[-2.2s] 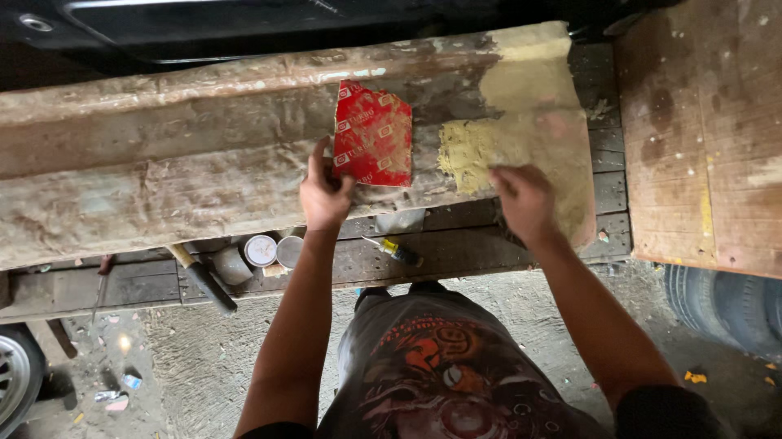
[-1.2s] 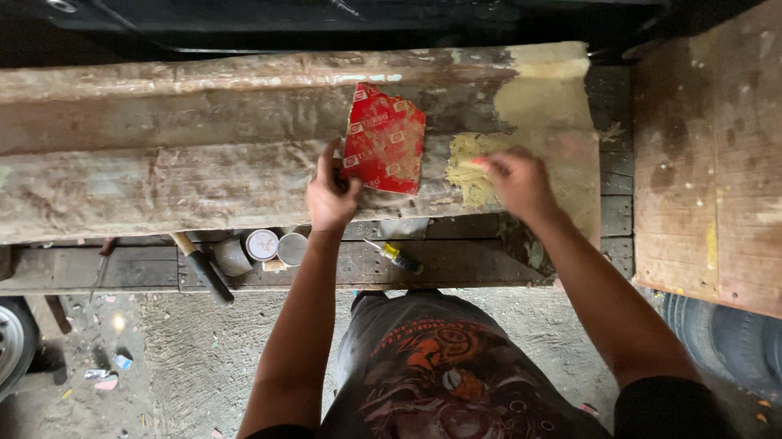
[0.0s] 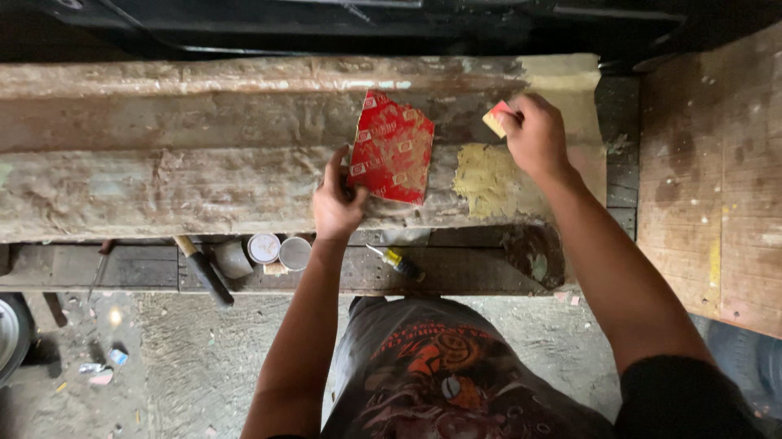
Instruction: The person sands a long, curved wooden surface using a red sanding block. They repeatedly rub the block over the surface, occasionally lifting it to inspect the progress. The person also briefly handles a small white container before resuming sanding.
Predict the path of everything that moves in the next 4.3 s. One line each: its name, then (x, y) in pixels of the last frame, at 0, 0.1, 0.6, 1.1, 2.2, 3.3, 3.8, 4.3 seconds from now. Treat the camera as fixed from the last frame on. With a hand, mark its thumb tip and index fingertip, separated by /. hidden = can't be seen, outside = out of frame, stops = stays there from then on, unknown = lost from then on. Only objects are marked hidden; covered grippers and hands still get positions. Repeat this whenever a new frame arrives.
small red putty spreader: (499, 118) (492, 130) (471, 165) (488, 160) (481, 180) (511, 193) (480, 191) (517, 126)
right hand: (499, 114)/(507, 113) (498, 130)/(502, 129) (478, 174)/(478, 170) (483, 163)/(488, 159) (481, 180)/(478, 180) (510, 188)/(509, 187) (487, 191)/(490, 189) (520, 120)/(515, 118)

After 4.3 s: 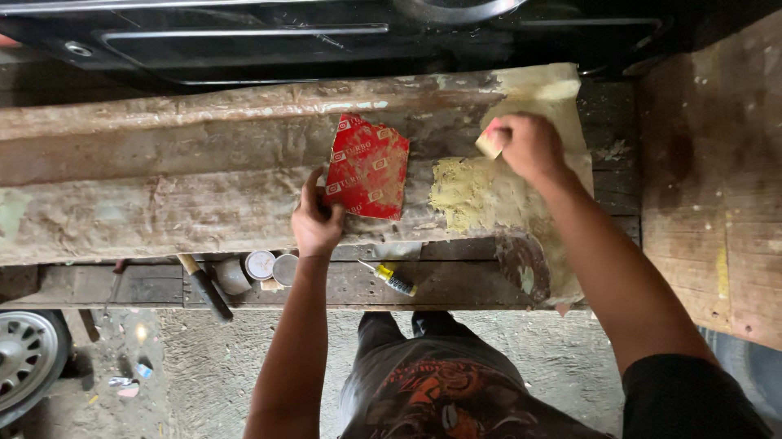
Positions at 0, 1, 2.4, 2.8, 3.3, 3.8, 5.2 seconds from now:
large red putty mixing board with white logos: (368, 168) (363, 170) (362, 167) (368, 167) (369, 171) (370, 172) (392, 218)
small red putty spreader: (491, 139) (470, 180) (456, 197) (468, 195) (436, 191) (463, 176) (458, 189)
left hand: (336, 203)/(318, 169) (336, 204)/(315, 170) (334, 198)/(316, 166) (342, 200)/(329, 165) (345, 202)/(327, 170) (342, 204)/(324, 173) (354, 239)/(360, 225)
right hand: (494, 133)/(490, 131) (473, 174)/(469, 174) (465, 210)/(454, 196) (474, 200)/(466, 187) (446, 197)/(436, 187) (467, 180)/(468, 172) (471, 192)/(472, 186)

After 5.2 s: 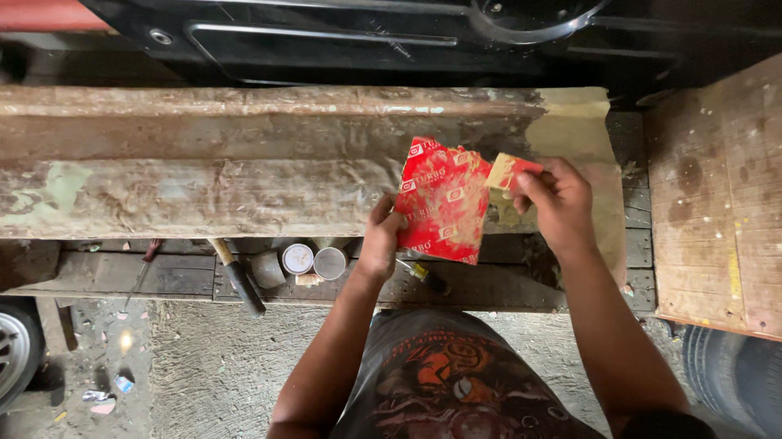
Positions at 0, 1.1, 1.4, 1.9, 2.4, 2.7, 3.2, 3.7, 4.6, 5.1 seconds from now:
large red putty mixing board with white logos: (441, 202) (460, 198) (459, 202) (462, 202) (453, 189) (464, 198) (484, 207) (475, 215) (485, 213) (477, 203)
small red putty spreader: (512, 174) (507, 201) (508, 217) (512, 245) (592, 199) (565, 178) (549, 172) (533, 188) (596, 180) (558, 183)
left hand: (403, 220)/(409, 207) (425, 215)/(429, 205) (420, 217)/(424, 204) (421, 220)/(429, 199) (414, 212)/(421, 193) (427, 213)/(427, 196) (444, 222)/(448, 202) (437, 228)/(446, 213) (442, 232)/(441, 211) (441, 226)/(432, 204)
right hand: (525, 177)/(525, 172) (515, 205)/(516, 193) (511, 215)/(514, 202) (509, 235)/(515, 226) (591, 214)/(583, 199) (579, 189)/(583, 175) (557, 185)/(557, 173) (536, 201)/(541, 182) (599, 204)/(603, 173) (577, 182)/(560, 184)

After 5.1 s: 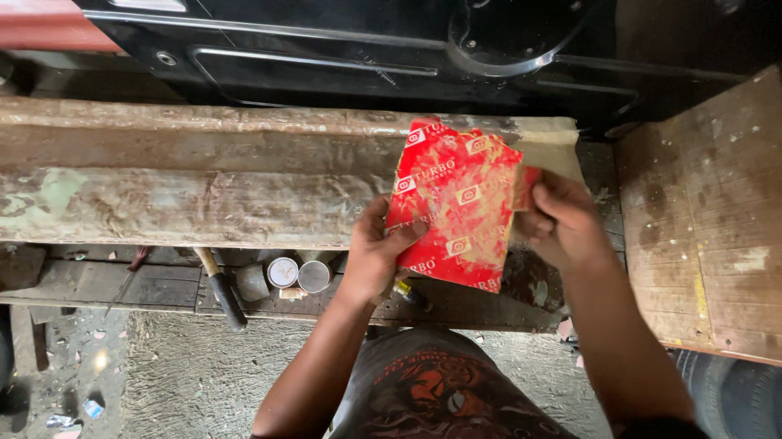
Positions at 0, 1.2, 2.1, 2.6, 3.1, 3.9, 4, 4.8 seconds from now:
large red putty mixing board with white logos: (455, 205) (447, 207) (440, 212) (434, 202) (426, 195) (390, 179) (389, 177) (389, 173)
small red putty spreader: (527, 188) hidden (531, 173) (503, 198) (482, 223) (503, 218) (494, 220) (486, 211)
left hand: (421, 225)/(414, 206) (412, 226)/(410, 206) (403, 222)/(403, 203) (398, 217)/(393, 199) (398, 206)/(390, 196) (377, 196)/(368, 182) (376, 195)/(367, 181) (375, 189)/(368, 181)
right hand: (543, 187)/(529, 189) (489, 235)/(481, 219) (544, 167)/(538, 166) (509, 193)/(510, 191) (486, 219)/(485, 216) (511, 229)/(504, 212) (501, 230)/(498, 211) (495, 224)/(488, 211)

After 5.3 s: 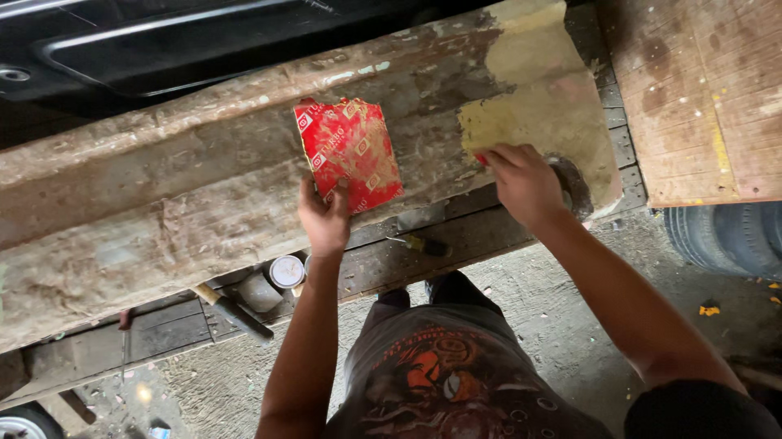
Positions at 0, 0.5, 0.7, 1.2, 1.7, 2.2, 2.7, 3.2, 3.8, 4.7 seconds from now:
large red putty mixing board with white logos: (348, 155) (346, 155) (339, 154) (315, 159) (312, 165) (313, 167) (334, 161) stops
small red putty spreader: (480, 157) (504, 158) (493, 154) (466, 188) (487, 173) (486, 208) (473, 185) (498, 166) (484, 164) (476, 132)
left hand: (343, 180)/(332, 171) (339, 180)/(327, 171) (333, 180)/(322, 171) (312, 186)/(302, 183) (309, 191)/(297, 187) (310, 193)/(298, 187) (329, 187)/(316, 180) stops
right hand: (498, 168)/(484, 154) (513, 162)/(502, 155) (500, 157)/(493, 147) (485, 198)/(467, 182) (502, 185)/(488, 167) (503, 215)/(486, 203) (488, 190)/(474, 177) (505, 168)/(507, 160) (485, 165)/(490, 156) (486, 135)/(482, 128)

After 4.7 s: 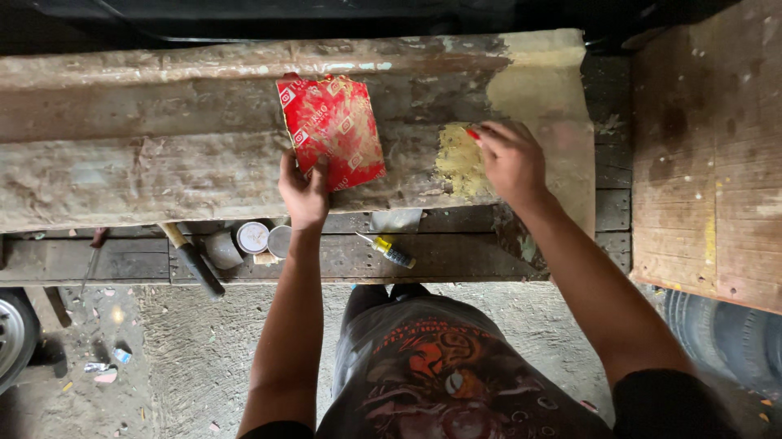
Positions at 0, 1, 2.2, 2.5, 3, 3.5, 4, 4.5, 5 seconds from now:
small red putty spreader: (473, 134) (459, 141) (490, 125) (447, 146) (417, 145) (433, 170) (423, 157) (456, 159) (416, 144)
right hand: (482, 139)/(479, 131) (466, 146)/(464, 142) (502, 131)/(502, 131) (448, 155)/(450, 142) (426, 164)/(419, 149) (436, 176)/(434, 175) (424, 151)/(433, 148) (458, 156)/(461, 146) (426, 157)/(417, 150)

